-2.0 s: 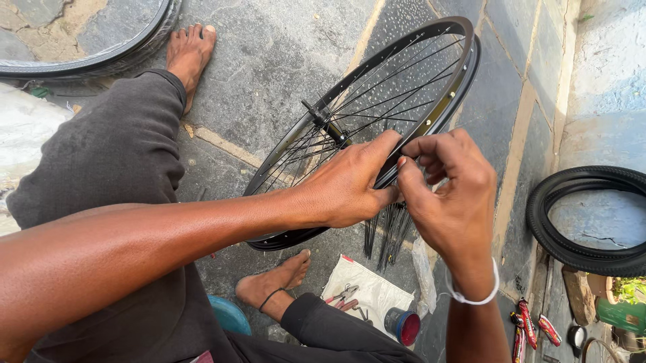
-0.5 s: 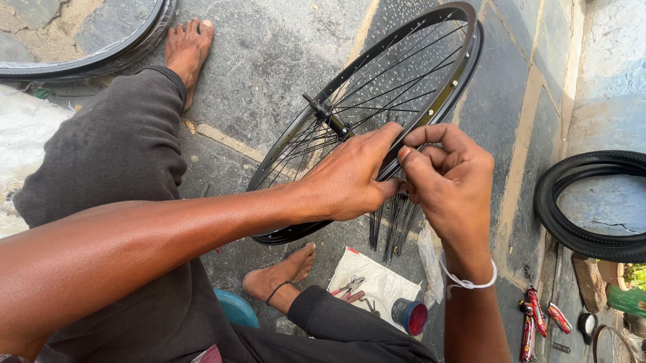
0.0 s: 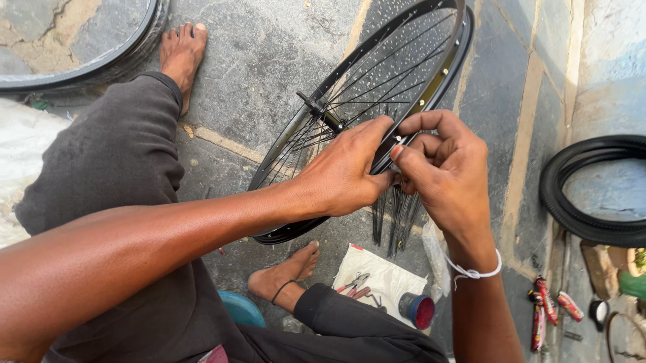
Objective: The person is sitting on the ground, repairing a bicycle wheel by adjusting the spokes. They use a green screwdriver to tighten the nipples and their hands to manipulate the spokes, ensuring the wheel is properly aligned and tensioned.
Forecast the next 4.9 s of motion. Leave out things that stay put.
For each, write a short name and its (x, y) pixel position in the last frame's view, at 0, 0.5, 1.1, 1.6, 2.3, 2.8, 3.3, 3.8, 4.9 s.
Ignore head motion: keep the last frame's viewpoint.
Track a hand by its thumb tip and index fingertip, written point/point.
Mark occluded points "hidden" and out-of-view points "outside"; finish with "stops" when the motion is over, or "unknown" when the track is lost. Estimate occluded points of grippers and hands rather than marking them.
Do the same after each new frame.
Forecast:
black spoked bicycle wheel: (359, 115) (371, 118) (378, 125) (379, 123) (375, 126) (374, 127) (373, 127) (378, 129) (360, 125)
small silver spoke nipple: (399, 139) hidden hidden hidden hidden hidden (393, 133) (380, 132) hidden
left hand: (395, 174)/(386, 142) (396, 172)/(391, 137) (397, 170)/(394, 137) (398, 170)/(394, 140) (395, 171)/(392, 137) (394, 170)/(389, 139) (394, 170)/(389, 137) (385, 168)/(382, 102) (377, 170)/(371, 139)
right hand: (396, 144)/(402, 133) (396, 139)/(402, 135) (398, 140)/(404, 135) (400, 139)/(404, 135) (394, 141)/(400, 135) (397, 139)/(400, 135) (399, 139)/(401, 133) (413, 108)/(416, 114) (352, 129)/(357, 123)

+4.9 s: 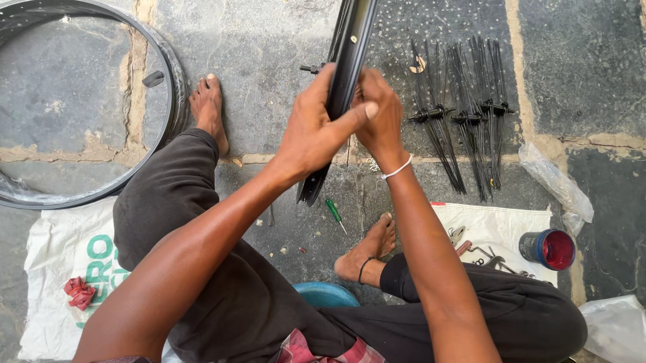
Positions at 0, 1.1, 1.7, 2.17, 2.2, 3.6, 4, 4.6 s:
black spoked bicycle wheel: (343, 76) (321, 64) (339, 93) (329, 92) (328, 92) (337, 90) (337, 91) (328, 89)
small silver spoke nipple: hidden hidden (372, 72) (354, 76) (355, 76) hidden hidden (358, 80)
left hand: (367, 111)/(352, 83) (356, 93)/(332, 72) (389, 104)/(367, 75) (387, 105)/(363, 75) (388, 105)/(364, 75) (377, 105)/(364, 84) (383, 107)/(367, 80) (378, 99)/(363, 77)
right hand: (345, 83)/(350, 74) (384, 168)/(390, 167) (383, 65)/(384, 61) (364, 74)/(362, 69) (364, 74)/(362, 69) (360, 86)/(365, 76) (363, 87)/(371, 75) (365, 81)/(366, 78)

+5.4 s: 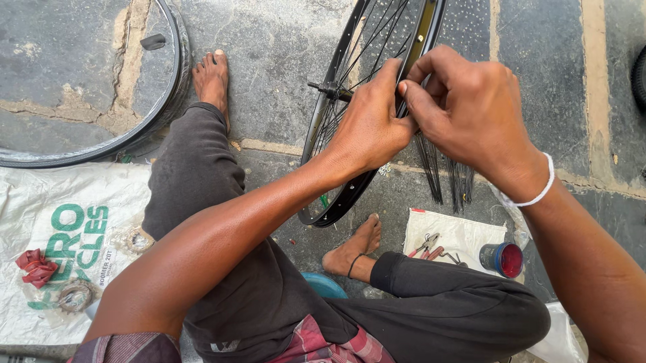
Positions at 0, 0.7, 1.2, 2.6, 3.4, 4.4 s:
black spoked bicycle wheel: (368, 93) (367, 92) (367, 92) (370, 91) (420, 91) (387, 82)
left hand: (414, 112)/(404, 86) (417, 121)/(404, 88) (415, 117)/(404, 84) (384, 123)/(369, 76) (419, 122)/(400, 93) (398, 110)/(374, 84)
right hand: (412, 86)/(420, 80) (415, 89)/(415, 73) (410, 88)/(412, 82) (427, 44)/(427, 53) (402, 131)/(407, 115) (544, 243)/(539, 232)

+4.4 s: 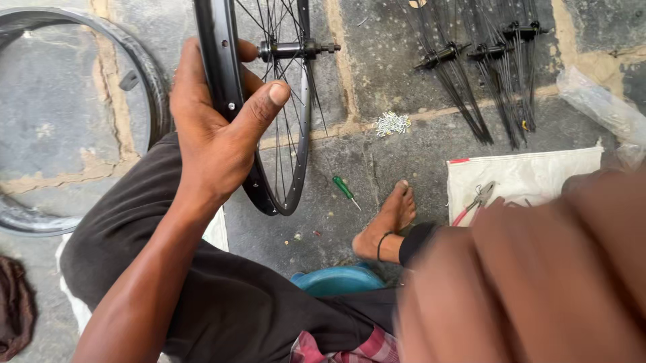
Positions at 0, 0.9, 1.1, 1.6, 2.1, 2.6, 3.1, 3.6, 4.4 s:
black spoked bicycle wheel: (262, 58) (273, 53) (263, 53) (278, 69) (272, 63) (260, 70) (253, 65) (250, 58) (228, 55)
left hand: (289, 87)/(255, 65) (293, 87)/(258, 61) (286, 83)/(255, 57) (303, 107)/(282, 61) (301, 109)/(271, 58) (301, 103)/(267, 69) (280, 96)/(245, 70) (289, 105)/(259, 73) (289, 97)/(254, 52)
right hand: (496, 245)/(474, 232) (312, 101)/(317, 114) (308, 106)/(311, 105) (297, 79)/(298, 79) (280, 76)/(292, 69) (258, 277)/(261, 274) (431, 107)/(434, 109) (414, 150)/(419, 151) (246, 32)/(231, 3)

